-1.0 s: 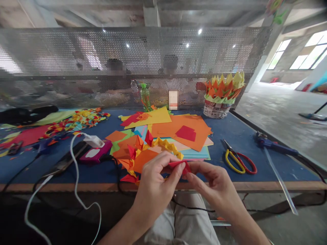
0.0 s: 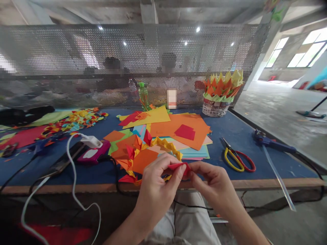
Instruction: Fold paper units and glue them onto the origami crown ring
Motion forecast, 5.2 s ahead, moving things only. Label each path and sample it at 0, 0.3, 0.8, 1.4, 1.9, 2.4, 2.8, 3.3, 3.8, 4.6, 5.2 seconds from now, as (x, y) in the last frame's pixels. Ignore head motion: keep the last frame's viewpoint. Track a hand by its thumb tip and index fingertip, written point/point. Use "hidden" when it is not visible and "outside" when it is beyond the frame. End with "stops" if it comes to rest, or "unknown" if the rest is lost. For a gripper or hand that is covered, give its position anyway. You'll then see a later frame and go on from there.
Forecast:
red folded paper unit: (180, 168) (180, 167) (181, 169) (181, 170) (175, 168) (188, 179) (194, 187) (199, 186) (194, 178) (197, 182) (195, 179)
left hand: (185, 166)/(184, 174) (184, 164)/(183, 172) (183, 165)/(183, 175) (184, 166)/(184, 176) (176, 165)/(176, 176) (192, 176)/(192, 187) (201, 187)/(202, 192) (202, 184)/(204, 195) (199, 175)/(199, 180) (202, 178)/(203, 185) (197, 175)/(198, 180)
right hand: (186, 172)/(180, 173) (187, 177)/(179, 172) (190, 181)/(180, 176) (189, 176)/(185, 182) (203, 193)/(213, 207) (216, 201)/(208, 190) (209, 197)/(206, 201) (217, 194)/(210, 197) (221, 199)/(217, 195) (219, 192)/(213, 191) (237, 195)/(238, 202)

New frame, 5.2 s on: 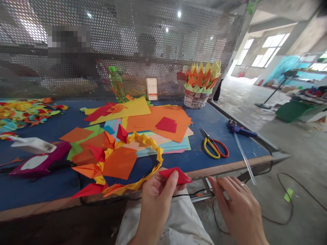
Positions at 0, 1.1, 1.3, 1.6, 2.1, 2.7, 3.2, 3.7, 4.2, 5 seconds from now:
red folded paper unit: (176, 175) (180, 177) (179, 176) (179, 178) (178, 177) (179, 176) (180, 176) (175, 179) (170, 179) (173, 189)
left hand: (178, 171)/(179, 175) (183, 176)/(186, 179) (184, 177)/(186, 180) (184, 178)/(185, 179) (183, 175)/(183, 180) (183, 173)/(183, 175) (181, 172)/(183, 176) (191, 181)/(189, 177) (185, 174)/(186, 184) (187, 182)/(190, 187)
right hand: (214, 183)/(215, 188) (196, 181)/(191, 178) (196, 181)/(189, 179) (193, 180)/(187, 184) (195, 179)/(194, 189) (200, 183)/(196, 186) (202, 182)/(197, 182) (194, 184)/(193, 187) (196, 183)/(194, 185) (194, 182)/(195, 193)

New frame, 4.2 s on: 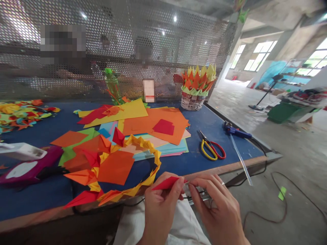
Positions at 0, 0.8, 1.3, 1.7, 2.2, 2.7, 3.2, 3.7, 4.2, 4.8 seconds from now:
red folded paper unit: (168, 183) (172, 194) (167, 180) (174, 179) (187, 184) (178, 177) (178, 174) (160, 152) (156, 146) (159, 147)
blue hot glue gun: (235, 131) (235, 131) (235, 131) (235, 131) (235, 131) (233, 131) (238, 126) (226, 149) (197, 168) (194, 168)
left hand: (183, 177)/(185, 188) (185, 186)/(189, 190) (181, 175)/(183, 187) (189, 177)/(191, 185) (192, 181)/(192, 187) (183, 175)/(183, 185) (182, 170)/(184, 179) (165, 145)/(164, 158) (163, 140)/(160, 153) (161, 142)/(161, 152)
right hand: (195, 186)/(192, 189) (193, 185)/(194, 197) (204, 185)/(203, 197) (211, 196)/(207, 185) (202, 199)/(202, 208) (232, 131)/(234, 127) (237, 129)/(236, 130) (214, 157)/(207, 154) (189, 177)/(184, 174) (187, 177)/(184, 173)

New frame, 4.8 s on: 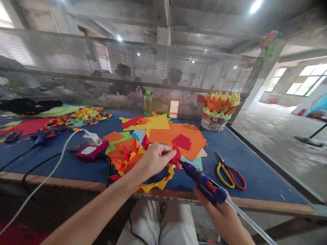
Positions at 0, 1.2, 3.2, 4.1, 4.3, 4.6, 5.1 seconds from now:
red folded paper unit: (176, 156) (174, 155) (173, 161) (169, 164) (163, 171) (148, 177) (142, 170)
blue hot glue gun: (205, 182) (201, 184) (276, 162) (255, 164) stops
left hand: (178, 152)/(177, 161) (176, 151)/(173, 162) (173, 160)/(164, 174) (168, 161)/(160, 177) (161, 168)/(159, 183) (148, 175)/(146, 188) (127, 176)/(135, 163)
right hand: (197, 191)/(195, 188) (196, 190)/(196, 195) (270, 165)/(274, 165) (207, 174)/(205, 171) (174, 178)/(172, 177) (156, 180)/(158, 185) (153, 175)/(152, 176)

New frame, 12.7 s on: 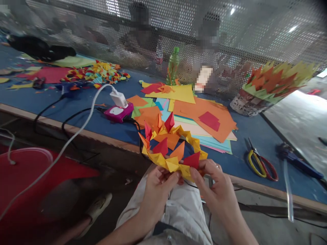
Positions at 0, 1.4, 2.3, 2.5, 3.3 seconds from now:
red folded paper unit: (192, 161) (193, 167) (192, 171) (190, 173) (187, 172)
right hand: (193, 170)/(194, 177) (187, 170)/(188, 180) (183, 175)/(188, 180) (183, 174)/(187, 180) (181, 177)/(185, 176)

